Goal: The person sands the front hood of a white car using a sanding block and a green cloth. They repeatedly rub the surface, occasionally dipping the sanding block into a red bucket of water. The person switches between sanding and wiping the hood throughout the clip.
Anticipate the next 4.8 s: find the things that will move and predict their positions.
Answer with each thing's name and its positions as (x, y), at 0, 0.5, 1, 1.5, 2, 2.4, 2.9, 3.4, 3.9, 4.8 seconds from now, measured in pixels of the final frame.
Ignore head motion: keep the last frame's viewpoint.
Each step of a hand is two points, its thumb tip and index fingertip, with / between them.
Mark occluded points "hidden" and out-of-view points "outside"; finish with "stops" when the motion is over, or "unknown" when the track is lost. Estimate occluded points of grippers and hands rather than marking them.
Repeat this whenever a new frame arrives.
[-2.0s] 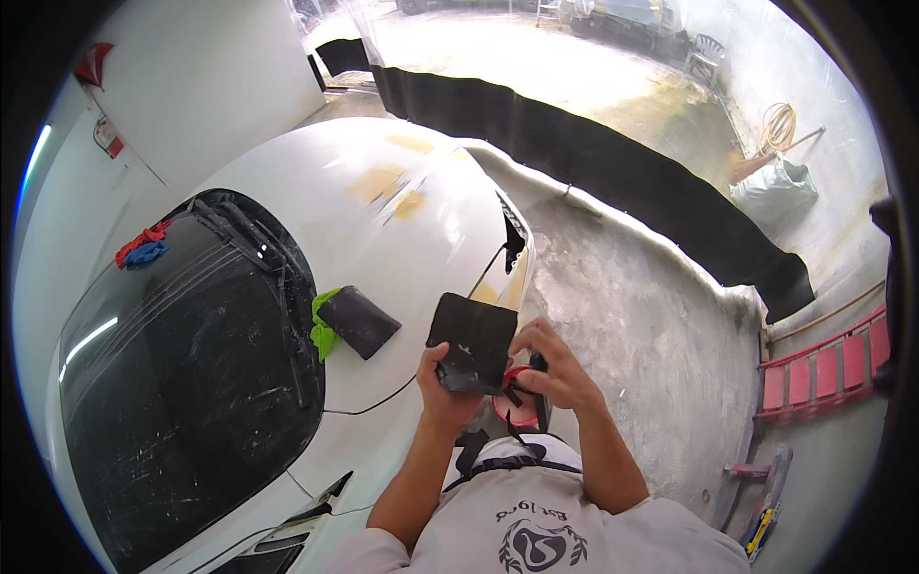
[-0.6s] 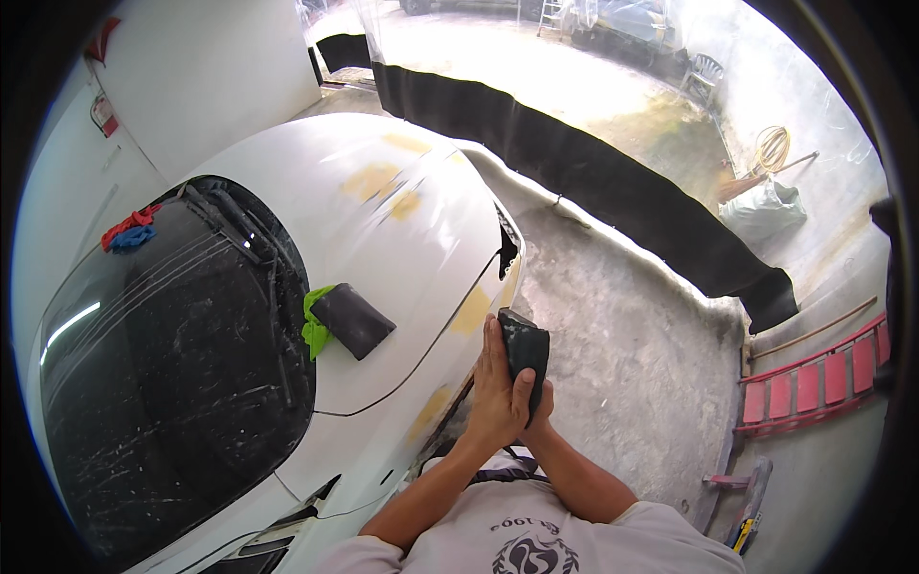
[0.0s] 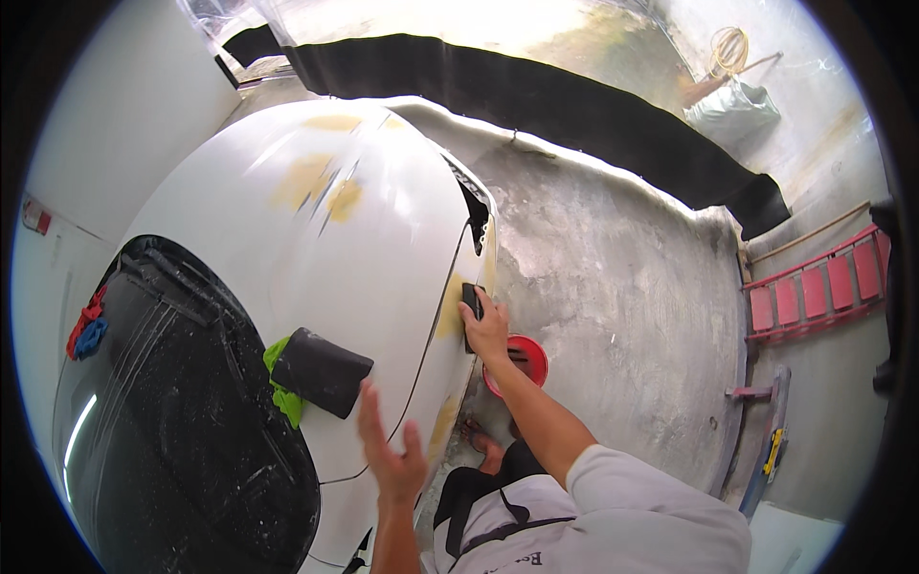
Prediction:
sanding block wrapped in black sandpaper: (471, 309) (470, 297) (468, 283) (461, 314) (453, 335) (461, 304) (449, 337) (456, 316) (461, 295) (454, 329)
left hand: (406, 422)/(370, 390) (355, 445)/(308, 419) (354, 448)/(310, 421) (346, 446)/(309, 419) (348, 449)/(308, 417) (355, 466)/(316, 423) stops
right hand: (461, 311)/(480, 294) (458, 303)/(474, 292) (456, 305)/(472, 290) (456, 309)/(473, 295) (449, 321)/(467, 305) (451, 315)/(467, 298) (444, 323)/(463, 305) (447, 310)/(466, 292) (452, 304)/(470, 291) (446, 310)/(465, 291)

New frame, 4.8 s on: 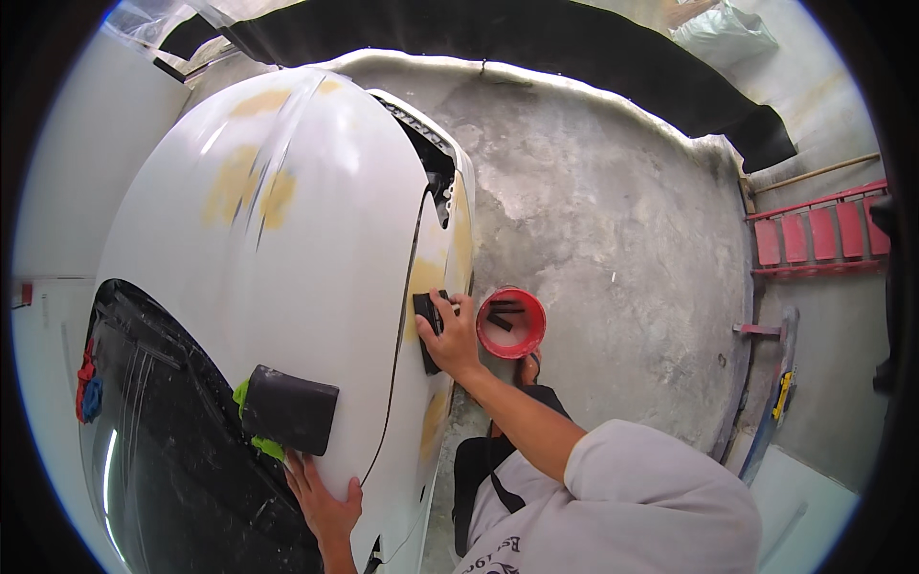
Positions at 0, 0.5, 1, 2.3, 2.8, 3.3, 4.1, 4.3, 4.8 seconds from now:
sanding block wrapped in black sandpaper: (428, 319) (480, 238) (448, 296) (429, 325) (435, 318) (435, 314) (435, 285) (428, 323) (432, 322)
left hand: (351, 484)/(303, 450) (344, 483)/(298, 450) (340, 485)/(295, 453) (334, 532)/(278, 508) (332, 545)/(266, 530) (337, 566)/(284, 538) (352, 545)/(283, 529) (360, 540)/(294, 520) (375, 551)/(320, 533)
right hand: (416, 299)/(434, 271) (475, 233)/(484, 220) (442, 303)/(459, 283) (413, 324)/(441, 299) (417, 328)/(439, 294) (417, 328)/(440, 294) (417, 312)/(434, 278) (417, 322)/(431, 289) (419, 312)/(435, 280)

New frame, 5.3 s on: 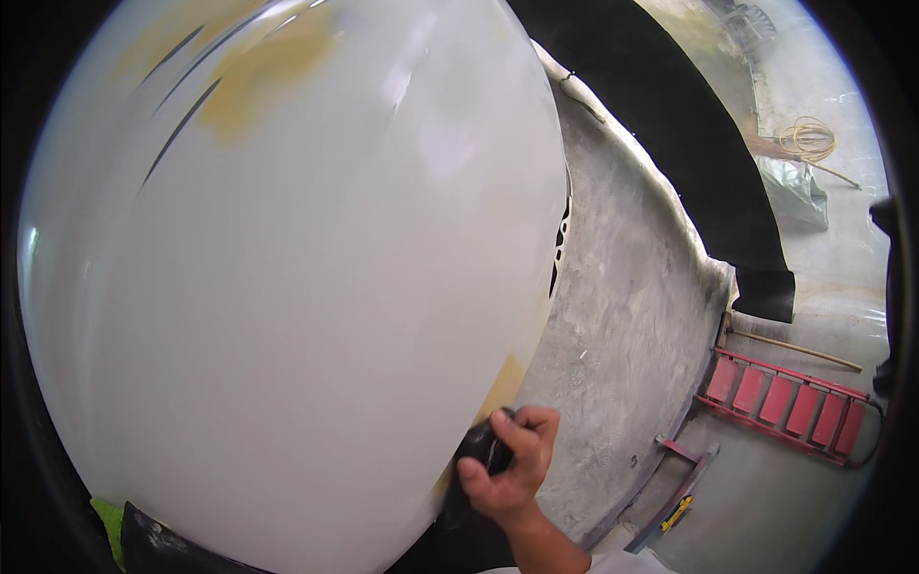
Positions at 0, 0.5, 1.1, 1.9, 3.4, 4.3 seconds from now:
sanding block wrapped in black sandpaper: (481, 453) (489, 451) (496, 404) (531, 360) (507, 396) (470, 405)
right hand: (466, 424)/(506, 383) (473, 427)/(514, 380) (515, 364)/(527, 348) (550, 321)/(539, 324) (542, 320)/(538, 318) (505, 326)/(516, 317)

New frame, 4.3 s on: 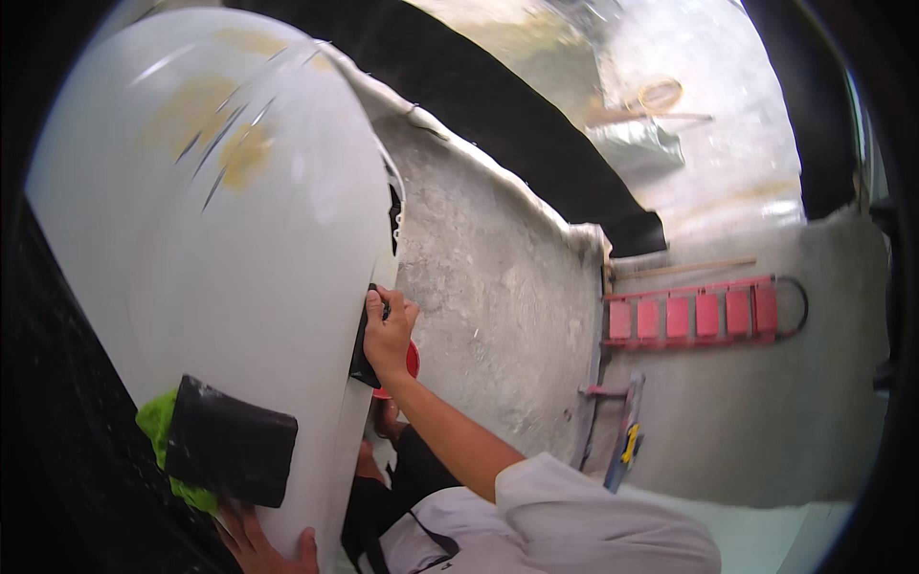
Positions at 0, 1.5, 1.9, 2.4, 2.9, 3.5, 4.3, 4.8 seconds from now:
sanding block wrapped in black sandpaper: (369, 339) (516, 338) (588, 428) (486, 342) (449, 365) (466, 369) (460, 399) (522, 402)
dark gray sandpaper sheet: (231, 442) (231, 442) (231, 442) (231, 442) (231, 442) (247, 415) (413, 443) (447, 393)
left hand: (312, 532)/(247, 498) (351, 375)/(339, 319) (426, 351)/(420, 317) (491, 313)/(474, 303) (436, 375)/(405, 335) (267, 442)/(200, 444) (418, 490)/(382, 471) (499, 425)/(492, 430)
right hand: (373, 281)/(380, 278) (524, 317)/(526, 317) (607, 411)/(603, 410) (503, 321)/(477, 314) (471, 351)/(444, 349) (488, 355)/(458, 358) (455, 451)/(425, 387) (499, 468)/(507, 364)

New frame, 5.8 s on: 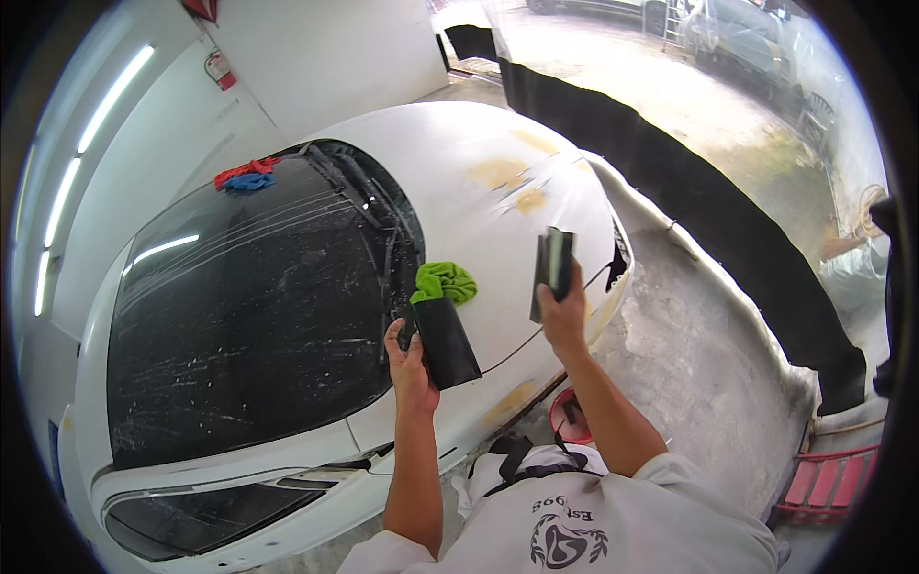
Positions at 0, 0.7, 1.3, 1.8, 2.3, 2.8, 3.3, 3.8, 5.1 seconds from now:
sanding block wrapped in black sandpaper: (553, 273) (563, 334) (600, 342) (588, 429) (571, 430) (587, 298) (574, 330) (573, 343) (574, 345)
dark gray sandpaper sheet: (447, 342) (466, 295) stops
left hand: (414, 335)/(413, 322) (555, 327)/(545, 307) (595, 336)/(589, 313) (580, 420)/(576, 410) (566, 433)/(570, 423) (439, 380)/(416, 339) (451, 401)/(427, 341) (450, 409)/(427, 348) (449, 401)/(429, 338)
right hand: (533, 288)/(553, 256) (578, 340)/(560, 327) (631, 348)/(601, 331) (587, 419)/(588, 429) (574, 427)/(576, 433) (578, 304)/(597, 299) (585, 311)/(599, 310) (582, 319)/(596, 319) (577, 352)/(573, 328)

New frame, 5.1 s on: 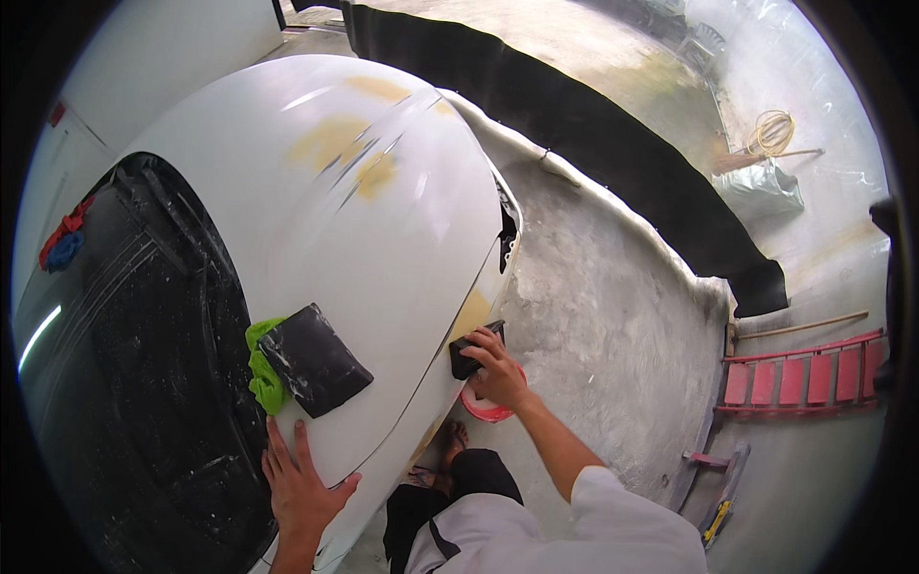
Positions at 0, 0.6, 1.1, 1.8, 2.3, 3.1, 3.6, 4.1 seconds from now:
sanding block wrapped in black sandpaper: (474, 350) (484, 325) (470, 346) (477, 338) (488, 310) (473, 340) (473, 340) (488, 299)
left hand: (351, 480)/(294, 423) (349, 481)/(289, 424) (341, 478)/(291, 422) (324, 505)/(263, 438) (332, 501)/(276, 435) (356, 494)/(287, 440) stops
right hand: (479, 354)/(468, 332) (481, 347)/(470, 328) (474, 354)/(461, 335) (474, 372)/(462, 353) (478, 352)/(469, 329) (482, 351)/(468, 323) (478, 357)/(465, 328) (475, 338)/(472, 305)

